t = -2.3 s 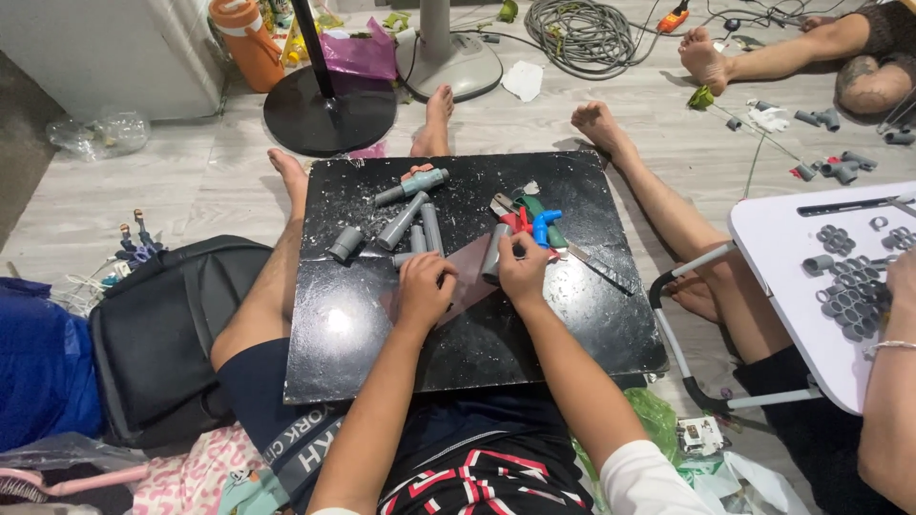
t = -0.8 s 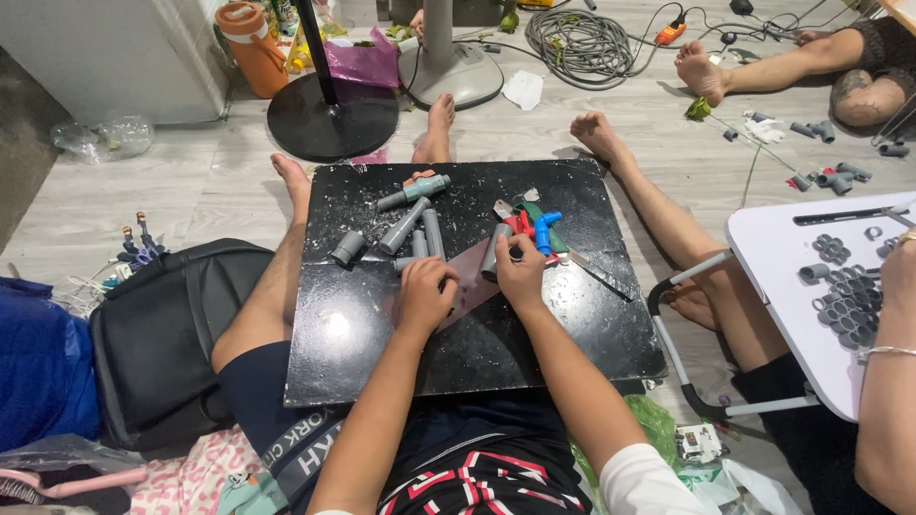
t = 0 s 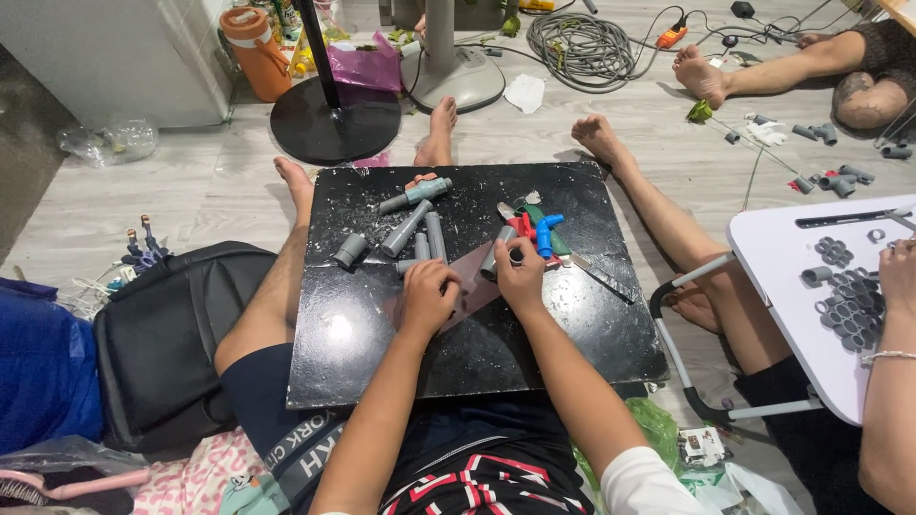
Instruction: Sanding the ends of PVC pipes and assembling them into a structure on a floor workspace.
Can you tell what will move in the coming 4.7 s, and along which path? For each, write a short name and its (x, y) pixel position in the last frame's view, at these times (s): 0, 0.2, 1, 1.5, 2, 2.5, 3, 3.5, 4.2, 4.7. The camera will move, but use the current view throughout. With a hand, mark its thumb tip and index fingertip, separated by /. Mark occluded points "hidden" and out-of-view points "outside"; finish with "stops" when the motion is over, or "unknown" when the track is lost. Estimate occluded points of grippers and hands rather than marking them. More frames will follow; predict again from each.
short gray PVC pipe: (517, 257) (517, 257) (519, 257) (518, 258) (515, 256) (522, 248) (857, 469) (772, 511) (547, 206) (490, 251)
right hand: (499, 241)/(502, 254) (501, 240)/(504, 253) (504, 241)/(505, 251) (502, 240)/(504, 252) (499, 244)/(502, 250) (505, 237)/(512, 246) outside/(890, 370) (719, 365)/(744, 288) (543, 226)/(571, 211) (465, 248)/(479, 241)

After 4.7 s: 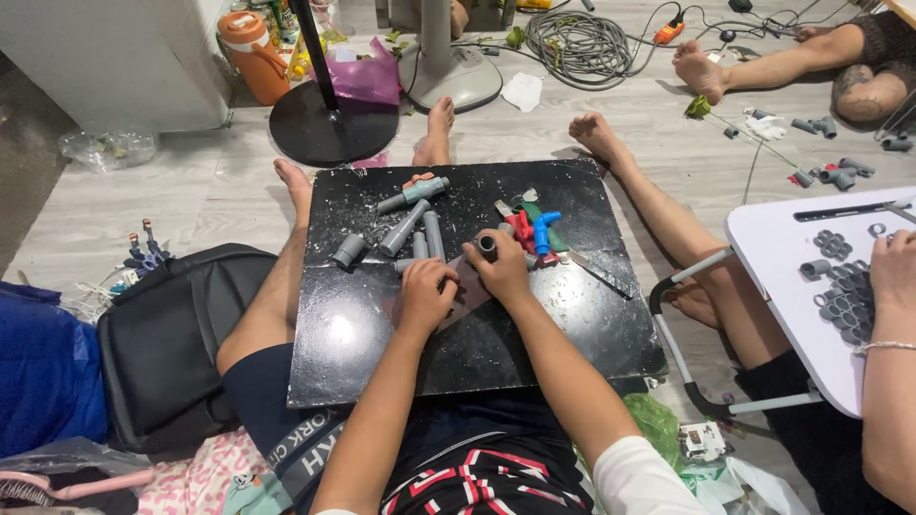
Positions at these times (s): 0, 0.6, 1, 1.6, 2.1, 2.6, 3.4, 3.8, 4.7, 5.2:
right hand: (463, 245)/(477, 238) (459, 260)/(476, 244) stops

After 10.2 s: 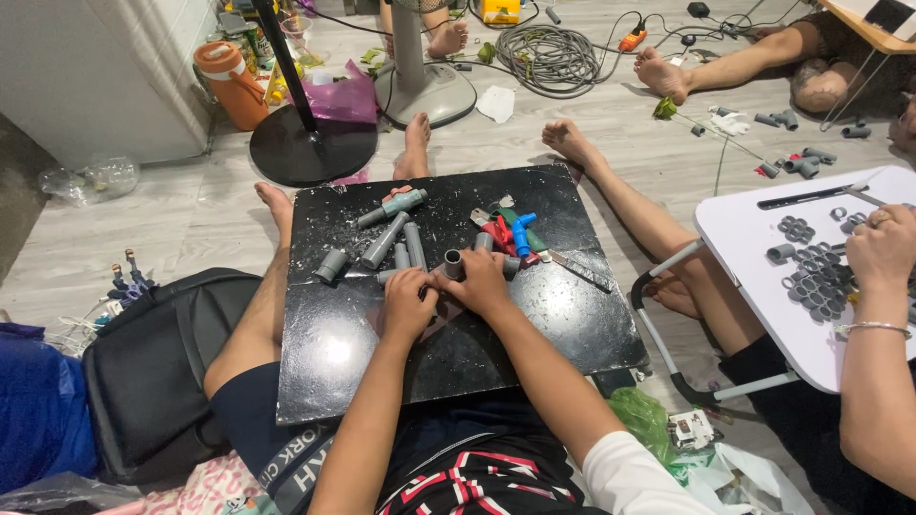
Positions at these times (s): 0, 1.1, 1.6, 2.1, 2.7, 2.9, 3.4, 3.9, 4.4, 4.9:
short gray PVC pipe: (454, 265) (455, 265) (455, 265) (462, 257) (458, 258) (460, 258) (459, 262) (439, 273) (453, 261) (434, 285)
left hand: (432, 290)/(435, 289) (432, 290)/(436, 288) (431, 291)/(435, 289) (430, 292)/(437, 288) (431, 285)/(435, 277) (424, 287)/(432, 271) (410, 288)/(417, 281) (407, 293)/(417, 290) (405, 291)/(406, 286) (409, 292)/(405, 283)
right hand: (435, 276)/(455, 266) (436, 276)/(454, 266) (438, 275)/(454, 267) (449, 266)/(465, 263) (443, 261)/(457, 245) (448, 260)/(462, 243) (447, 259)/(461, 239) (443, 282)/(440, 249) (459, 271)/(462, 238) (415, 300)/(425, 287)

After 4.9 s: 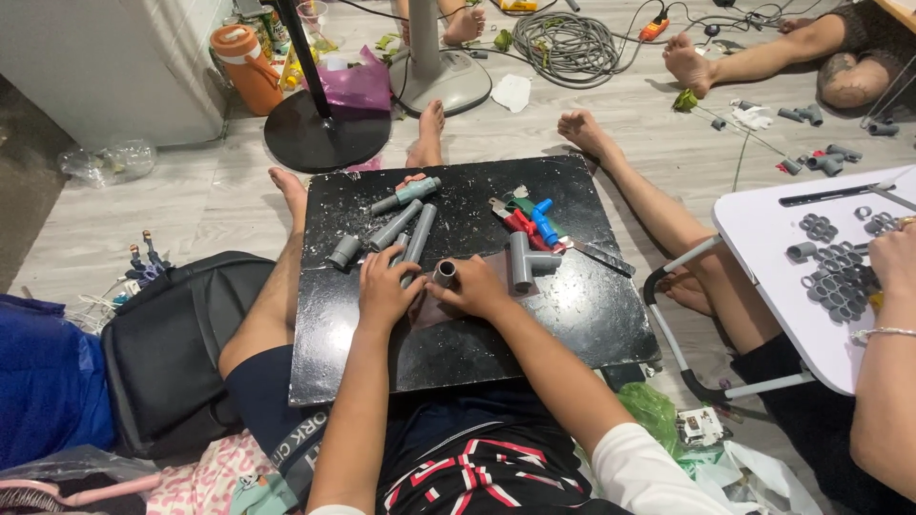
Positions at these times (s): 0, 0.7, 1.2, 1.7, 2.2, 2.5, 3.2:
short gray PVC pipe: (447, 273) (436, 294) (447, 287) (445, 290) (443, 287) (445, 290) (452, 282)
right hand: (428, 288)/(438, 275) (414, 310)/(431, 296) (426, 304)/(445, 294) (424, 299)/(443, 295) (421, 304)/(438, 297) (424, 299)/(443, 296) (429, 294)/(448, 291)

